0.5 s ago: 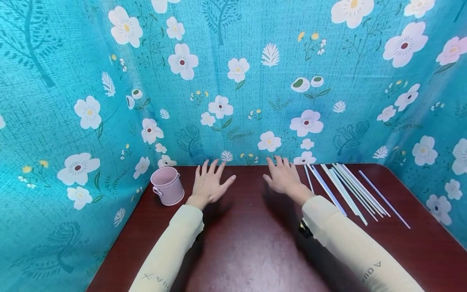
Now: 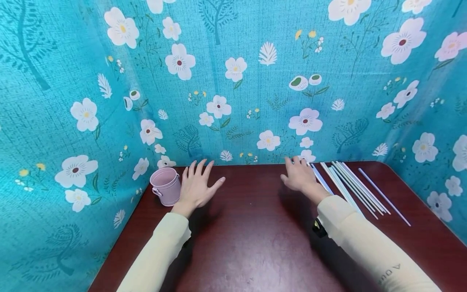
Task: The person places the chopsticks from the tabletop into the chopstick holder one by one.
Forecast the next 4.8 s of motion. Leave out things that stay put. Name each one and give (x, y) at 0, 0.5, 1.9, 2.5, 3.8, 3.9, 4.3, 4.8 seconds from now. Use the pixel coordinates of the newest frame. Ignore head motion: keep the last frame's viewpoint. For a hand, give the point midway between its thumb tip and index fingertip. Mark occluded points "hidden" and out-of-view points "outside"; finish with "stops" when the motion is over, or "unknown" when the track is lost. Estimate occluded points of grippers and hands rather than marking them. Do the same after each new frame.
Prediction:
left hand: (222, 170) (203, 171) (164, 178) (165, 179) (170, 180) (170, 181) (171, 181) (176, 180)
right hand: (288, 166) (307, 169) (312, 183) stops

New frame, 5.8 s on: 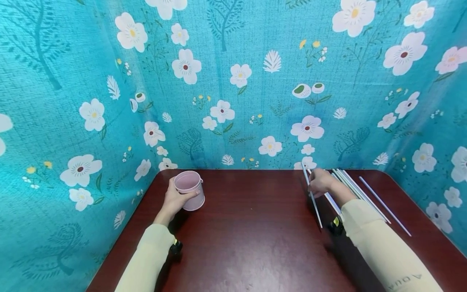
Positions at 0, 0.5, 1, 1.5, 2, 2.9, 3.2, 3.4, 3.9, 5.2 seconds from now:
small pink bucket (chopstick holder): (190, 191) (198, 191) (203, 191) (210, 191) (218, 192) (236, 195) (244, 197) (249, 199) (258, 201) (271, 206)
light blue chopstick: (312, 195) (311, 188) (311, 182) (309, 177) (306, 170) (303, 163) (300, 158) (299, 155) (292, 151) (285, 171)
left hand: (192, 184) (201, 184) (206, 185) (213, 186) (221, 186) (240, 190) (249, 192) (253, 193) (263, 196) (276, 201)
right hand: (314, 188) (313, 180) (314, 173) (313, 167) (312, 163) (308, 156) (305, 152) (303, 150) (297, 145) (289, 167)

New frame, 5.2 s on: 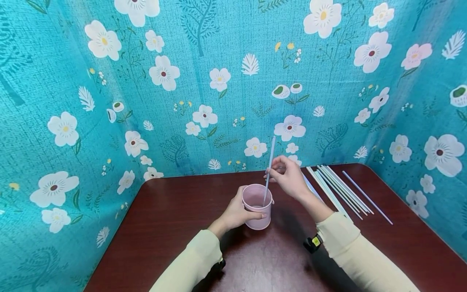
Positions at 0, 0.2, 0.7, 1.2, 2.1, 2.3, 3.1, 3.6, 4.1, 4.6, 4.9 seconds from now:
light blue chopstick: (269, 171) (269, 173) (268, 175) (267, 178) (265, 184) (264, 185) (260, 185) stops
right hand: (273, 168) (273, 169) (272, 172) (270, 175) (268, 182) (268, 184) (266, 185) (268, 184) (279, 174) (301, 169) (305, 176)

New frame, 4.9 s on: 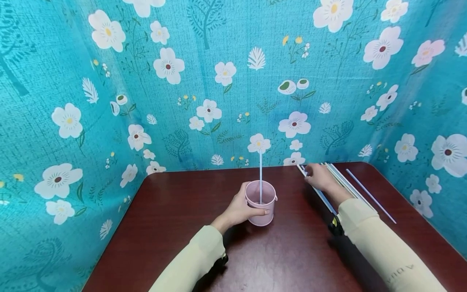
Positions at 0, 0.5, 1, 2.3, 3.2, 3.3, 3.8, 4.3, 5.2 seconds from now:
white chopstick: (315, 188) (315, 188) (310, 181) (308, 190) (308, 193) stops
right hand: (310, 174) (314, 180) (313, 181) (308, 181) (306, 185) (307, 185) (307, 187) stops

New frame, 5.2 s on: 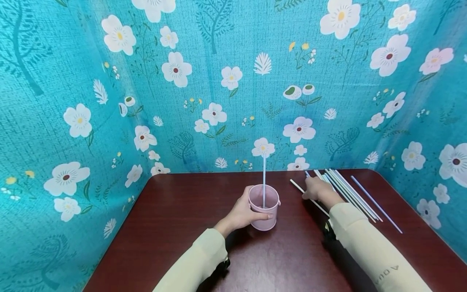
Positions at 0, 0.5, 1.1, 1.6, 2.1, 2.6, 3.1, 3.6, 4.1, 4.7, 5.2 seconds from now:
white chopstick: (312, 200) (313, 197) (310, 184) (306, 175) (300, 168) (295, 164) (289, 161) (288, 162) (286, 159) (279, 164) (275, 173)
right hand: (311, 195) (312, 192) (310, 176) (307, 165) (302, 160) (298, 155) (293, 153) (291, 153) (290, 151) (282, 154) (280, 164)

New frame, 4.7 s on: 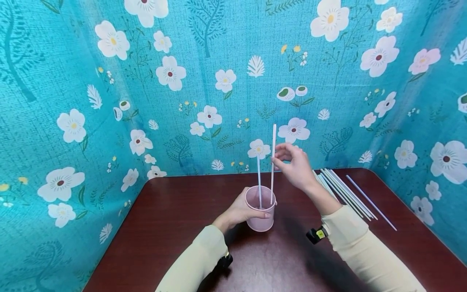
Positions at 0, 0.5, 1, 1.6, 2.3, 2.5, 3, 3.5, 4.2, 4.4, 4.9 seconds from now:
white chopstick: (273, 165) (270, 174) (268, 179) (266, 183) (264, 186) stops
right hand: (276, 155) (275, 165) (272, 171) (270, 176) (268, 181) (268, 181) (268, 181) (280, 170) (299, 176) (304, 178) (315, 185)

